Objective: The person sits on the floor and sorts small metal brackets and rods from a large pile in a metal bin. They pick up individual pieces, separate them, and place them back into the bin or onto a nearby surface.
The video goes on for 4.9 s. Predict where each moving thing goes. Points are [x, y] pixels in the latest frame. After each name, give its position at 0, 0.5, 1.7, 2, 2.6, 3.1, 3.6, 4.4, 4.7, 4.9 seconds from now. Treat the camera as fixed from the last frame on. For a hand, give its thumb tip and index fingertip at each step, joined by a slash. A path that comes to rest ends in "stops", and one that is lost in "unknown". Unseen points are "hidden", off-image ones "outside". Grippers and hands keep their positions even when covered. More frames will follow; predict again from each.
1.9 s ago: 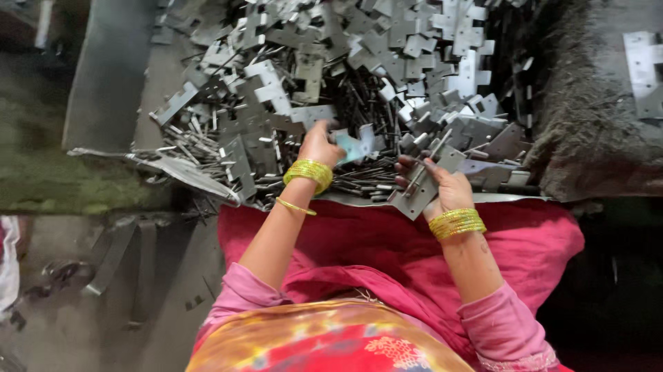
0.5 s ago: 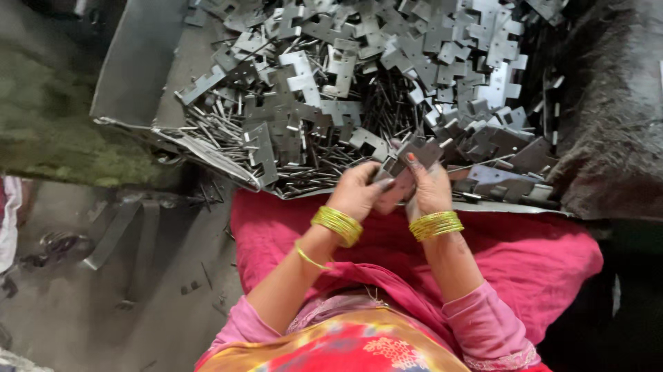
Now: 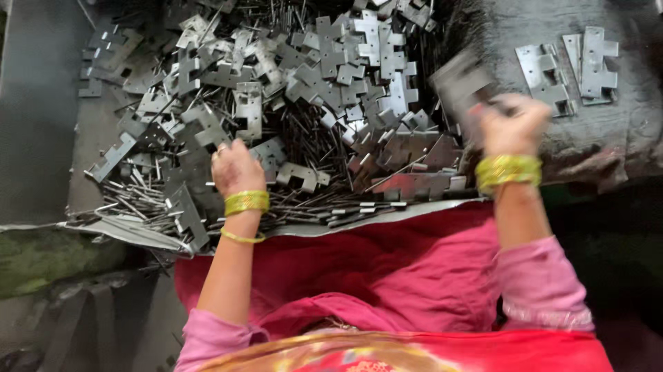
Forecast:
notched steel hinge leaf: [266, 158] [304, 191] [289, 180] [286, 178] [292, 174] [345, 193] hidden hidden hidden hidden
steel hinge leaf with pin: hidden hidden hidden [354, 134] [363, 167] [355, 160] [320, 195] hidden hidden hidden
notched steel hinge leaf: [265, 65] [265, 65] [265, 65] [265, 65] [265, 65] [265, 65] [265, 65] [217, 113] [258, 143] hidden
left hand: [247, 152]/[245, 148] [321, 221]/[313, 209] [288, 202]/[283, 193] [286, 190]/[253, 152] [278, 171]/[265, 145] [334, 166]/[318, 137] [261, 177]/[263, 163] [242, 132]/[244, 128] [286, 162]/[279, 148] [284, 182]/[284, 178]

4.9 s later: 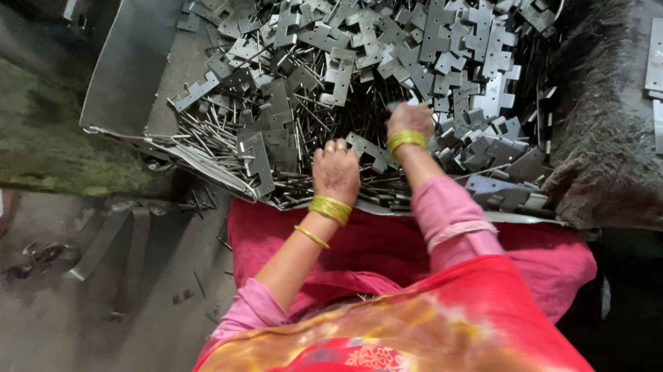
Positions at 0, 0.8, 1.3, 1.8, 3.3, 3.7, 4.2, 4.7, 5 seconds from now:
notched steel hinge leaf: [369, 152] [364, 136] [303, 145] [316, 138] [581, 94] outside outside outside hidden
notched steel hinge leaf: [338, 77] [338, 77] [338, 77] [338, 77] [325, 83] [382, 91] hidden hidden hidden
steel hinge leaf with pin: hidden hidden hidden hidden hidden hidden [359, 145] [654, 113] [524, 167]
left hand: [349, 157]/[349, 154] [356, 150]/[344, 148] [295, 143]/[290, 142] [307, 138]/[301, 138] [330, 97]/[327, 97] [395, 106]/[408, 101] [307, 143]/[308, 138] [472, 127]/[462, 121] [398, 150]/[401, 142]
right hand: [399, 111]/[410, 113] [399, 105]/[401, 110] [399, 107]/[402, 115] [365, 126]/[370, 127] [558, 117]/[579, 109] [511, 120]/[531, 95] [377, 146]/[379, 147] [610, 104]/[630, 99] [539, 147]/[523, 142]

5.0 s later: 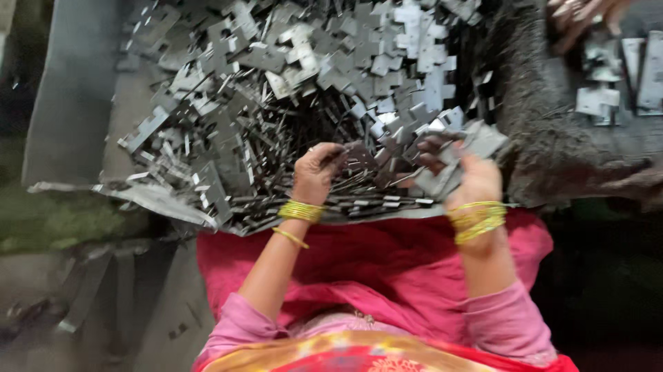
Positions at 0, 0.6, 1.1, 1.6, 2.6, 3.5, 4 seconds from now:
steel hinge leaf with pin: [462, 160] [406, 185] [356, 179] [309, 215] hidden hidden hidden
notched steel hinge leaf: [355, 159] [362, 170] [333, 191] hidden hidden hidden hidden
notched steel hinge leaf: hidden hidden hidden hidden [363, 159] [347, 180] [355, 182]
left hand: [344, 159]/[346, 151] [343, 169]/[347, 167] [337, 198]/[325, 183] [275, 201]/[279, 187] [343, 193]/[347, 172] [221, 174]/[191, 170] [228, 167]/[194, 162]
right hand: [472, 139]/[457, 137] [403, 172]/[398, 162] [349, 172]/[344, 163] [330, 215]/[326, 203] [367, 147]/[359, 157] [359, 191]/[358, 178] [366, 192]/[366, 174]

